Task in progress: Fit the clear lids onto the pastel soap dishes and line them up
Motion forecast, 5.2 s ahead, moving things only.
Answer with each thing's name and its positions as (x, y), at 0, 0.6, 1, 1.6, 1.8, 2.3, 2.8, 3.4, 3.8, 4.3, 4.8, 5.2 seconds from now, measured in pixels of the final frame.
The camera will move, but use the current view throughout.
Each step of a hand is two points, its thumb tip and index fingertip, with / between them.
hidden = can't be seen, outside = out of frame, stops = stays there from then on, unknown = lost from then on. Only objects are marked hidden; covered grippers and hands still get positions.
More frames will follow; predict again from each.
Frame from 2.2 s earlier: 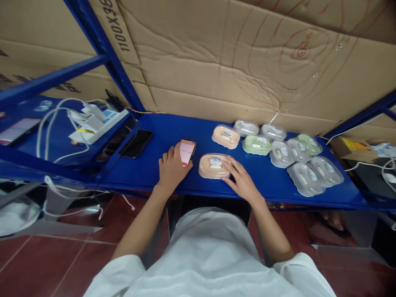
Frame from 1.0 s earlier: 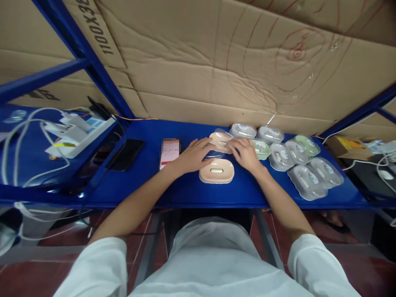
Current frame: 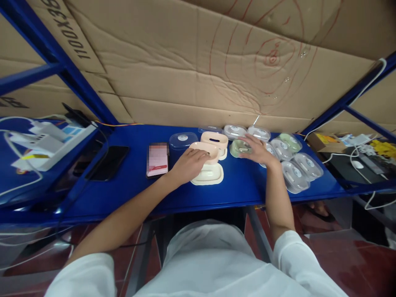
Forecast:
cream soap dish base: (209, 174) (212, 173) (212, 172) (213, 171) (212, 169) (208, 165) (206, 166) (207, 165) stops
green soap dish insert: (241, 148) (238, 149) (235, 153) (231, 151) (229, 153) stops
cream soap dish base: hidden hidden hidden (231, 167) (226, 177) stops
grey soap dish insert: (235, 132) (235, 132) (235, 132) (235, 132) (235, 132) (235, 132) (228, 124) (224, 102) stops
clear lid with sticker: (235, 130) (235, 130) (235, 130) (235, 130) (232, 129) hidden hidden (228, 119) stops
grey soap dish insert: (259, 134) (259, 134) (259, 134) (259, 134) (259, 134) (259, 134) (259, 134) (256, 136) (254, 139) (241, 126) (237, 144) (237, 144)
clear lid with sticker: (259, 131) (259, 131) (259, 131) (259, 131) (259, 131) (259, 131) (259, 131) (258, 135) (267, 135) stops
grey soap dish insert: (266, 154) (266, 154) (266, 154) (266, 154) (266, 154) (266, 154) (266, 154) (266, 154) (266, 154) (266, 154) (262, 155) (257, 154)
left hand: (202, 161)/(210, 161) (211, 183)/(209, 176) (208, 183)/(210, 175) (210, 181)/(210, 175) (211, 180)/(212, 174) (206, 178)/(219, 174) (207, 178)/(216, 173) stops
right hand: (238, 152)/(237, 138) (240, 143)/(238, 139) (236, 145)/(234, 137) (230, 151)/(230, 150) (237, 132)/(233, 129) (241, 124)/(237, 121) (231, 133)/(228, 134) (257, 134)/(255, 128) (253, 145)/(253, 141) (244, 127)/(241, 130) (261, 158)/(267, 146) (259, 139)/(259, 135)

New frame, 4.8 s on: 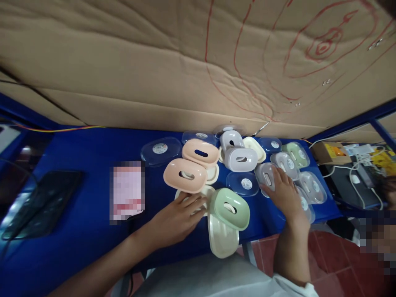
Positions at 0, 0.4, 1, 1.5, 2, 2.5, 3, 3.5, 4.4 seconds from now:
peach soap dish insert: (185, 175) (185, 175) (185, 175) (185, 175) (185, 175) (185, 175) (187, 167) (173, 174) (173, 174)
green soap dish insert: (230, 208) (230, 208) (230, 208) (230, 208) (237, 209) (238, 188) (222, 189) stops
cream soap dish base: (223, 237) (223, 237) (223, 237) (223, 237) (225, 235) (193, 152) (192, 135) stops
grey soap dish insert: (267, 177) (262, 180) (269, 173) (230, 151) stops
grey soap dish insert: (300, 205) (300, 205) (300, 205) (300, 205) (300, 205) (300, 205) (295, 200) (230, 229) (171, 202)
left hand: (200, 218)/(208, 212) (200, 217)/(208, 213) (201, 217)/(207, 213) (199, 218)/(214, 214) (221, 256)/(223, 247) (180, 165)/(189, 161) (201, 170)/(206, 157) (242, 260)/(216, 203) (180, 226)/(146, 182)
right hand: (265, 182)/(274, 166) (268, 163)/(267, 154) (268, 178)/(270, 172) (284, 182)/(290, 171) (236, 228)/(237, 213) (235, 202)/(231, 190) (285, 204)/(305, 194) (249, 265)/(246, 228) (190, 241)/(173, 216)

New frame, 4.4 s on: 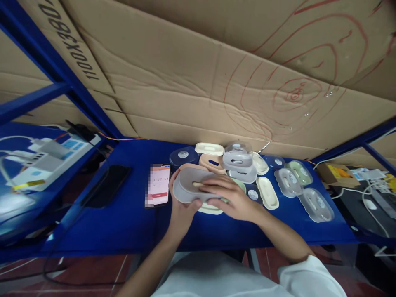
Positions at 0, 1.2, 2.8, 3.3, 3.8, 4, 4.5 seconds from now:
grey soap dish insert: (288, 182) (288, 182) (159, 201) (162, 180) (187, 144) stops
cream soap dish base: hidden hidden hidden (161, 201) (170, 202) (171, 200) (200, 181)
left hand: (201, 199)/(179, 172) (205, 199)/(189, 179) (158, 205)/(131, 193) (161, 200)/(133, 184) (175, 209)/(149, 191) (175, 207)/(150, 189) (194, 214)/(166, 186)
right hand: (208, 206)/(198, 190) (244, 151)/(241, 143) (173, 154)/(170, 147) (168, 181)/(158, 177) (189, 152)/(187, 145) (183, 158)/(177, 151) (212, 199)/(202, 191)

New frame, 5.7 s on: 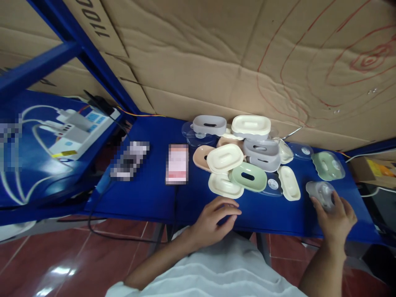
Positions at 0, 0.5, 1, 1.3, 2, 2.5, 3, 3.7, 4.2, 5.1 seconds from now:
grey soap dish insert: (322, 194) (243, 203) (221, 190) (217, 187) (225, 147) stops
clear lid with sticker: (324, 192) (247, 199) (242, 162) (242, 168) stops
cream soap dish base: hidden hidden (203, 203) (202, 199) (209, 189) (289, 147) stops
green soap dish insert: (329, 166) (329, 166) (329, 166) (329, 166) (329, 166) (329, 166) (325, 171) (262, 217) (256, 203) (328, 190)
clear lid with sticker: (330, 164) (330, 164) (330, 164) (330, 164) (330, 164) (330, 164) (328, 169) (313, 171) (303, 173) (303, 173)
left hand: (234, 217)/(243, 214) (253, 243)/(231, 183) (226, 211)/(201, 177) (223, 212)/(201, 172) (221, 205)/(194, 172) (229, 201)/(232, 189) (235, 209)/(244, 205) (268, 250)/(248, 194) (267, 231)/(243, 183) (259, 247)/(248, 200)
right hand: (313, 197)/(331, 192) (250, 229)/(256, 198) (243, 175)/(243, 160) (229, 215)/(223, 190) (228, 201)/(221, 182) (295, 158)/(295, 153) (320, 171)/(335, 168) unknown

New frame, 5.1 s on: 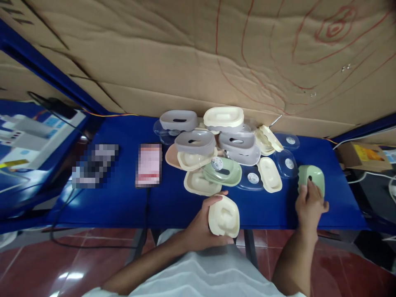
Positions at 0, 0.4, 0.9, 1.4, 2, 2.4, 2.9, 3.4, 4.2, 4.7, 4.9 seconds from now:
cream soap dish base: (202, 182) (202, 182) (196, 193) (189, 191) (188, 191) (187, 193) (188, 195) (179, 196) stops
green soap dish insert: (223, 171) (223, 171) (223, 171) (223, 171) (223, 171) (223, 171) (223, 171) (223, 171) (219, 211) (220, 216) (220, 217)
clear lid with sticker: (251, 178) (251, 178) (251, 178) (251, 178) (251, 178) (251, 178) (251, 178) (251, 178) (251, 178) (244, 183) (245, 187)
clear lid with sticker: (217, 164) (217, 164) (217, 164) (219, 166) (264, 189) (288, 206) (299, 205) stops
cream soap dish base: (224, 217) (216, 210) (236, 203) (230, 206) (230, 206) (230, 206) (230, 206) (219, 209) hidden hidden hidden
left hand: (231, 247)/(220, 199) (223, 241)/(209, 192) (193, 207)/(197, 204) (187, 207)/(191, 198) (188, 205)/(191, 201) (189, 206)/(191, 201) (189, 205)/(191, 202) (206, 223)/(213, 215) (207, 224)/(213, 218) (209, 228)/(213, 223) (212, 231)/(215, 221)
right hand: (305, 186)/(310, 179) (225, 224)/(216, 212) (232, 215)/(232, 201) (221, 188)/(222, 169) (267, 207)/(275, 197) (289, 224)/(298, 216) (274, 223)/(280, 210) (230, 205)/(227, 192) (226, 231)/(222, 221) (247, 200)/(248, 185) (247, 205)/(248, 191)

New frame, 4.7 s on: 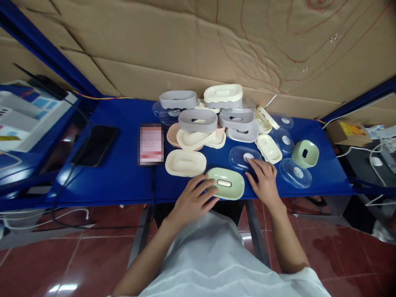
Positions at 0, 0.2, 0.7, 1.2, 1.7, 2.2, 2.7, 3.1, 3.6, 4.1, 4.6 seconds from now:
cream soap dish base: (186, 163) (186, 163) (186, 163) (186, 163) (186, 163) (190, 163) (210, 177) (215, 177) (212, 177) hidden hidden
green soap dish insert: (225, 183) (226, 183) (226, 186) (227, 189) (126, 112) stops
clear lid with sticker: (245, 158) (247, 160) (227, 181) (229, 185) (125, 106) stops
grey soap dish insert: (243, 131) (243, 131) (243, 131) (243, 131) (243, 131) (243, 131) (243, 131) (243, 131) (245, 136) (211, 174) (210, 175)
cream soap dish base: (269, 148) (269, 148) (269, 148) (269, 148) (269, 148) (265, 151) (247, 161) stops
clear lid with sticker: (296, 173) (296, 173) (296, 173) (296, 173) (296, 173) (296, 173) (296, 172) (279, 167) (283, 172) (283, 172) (277, 165)
left hand: (216, 197)/(219, 191) (218, 199)/(221, 188) (220, 199)/(227, 180) (218, 199)/(223, 183) (139, 119)/(106, 103) (182, 165)/(186, 156) (204, 191)/(209, 184) (203, 191)/(209, 187) (203, 189)/(206, 185) (203, 189)/(209, 179) (202, 190)/(205, 177)
right hand: (248, 172)/(249, 158) (249, 176)/(249, 162) (231, 200)/(232, 189) (242, 206)/(249, 192) (241, 181)/(243, 169) (254, 164)/(260, 153) (270, 178)/(278, 166) (278, 174)/(279, 163) (254, 148)/(250, 142) (222, 190)/(214, 183) (268, 172)/(275, 158)

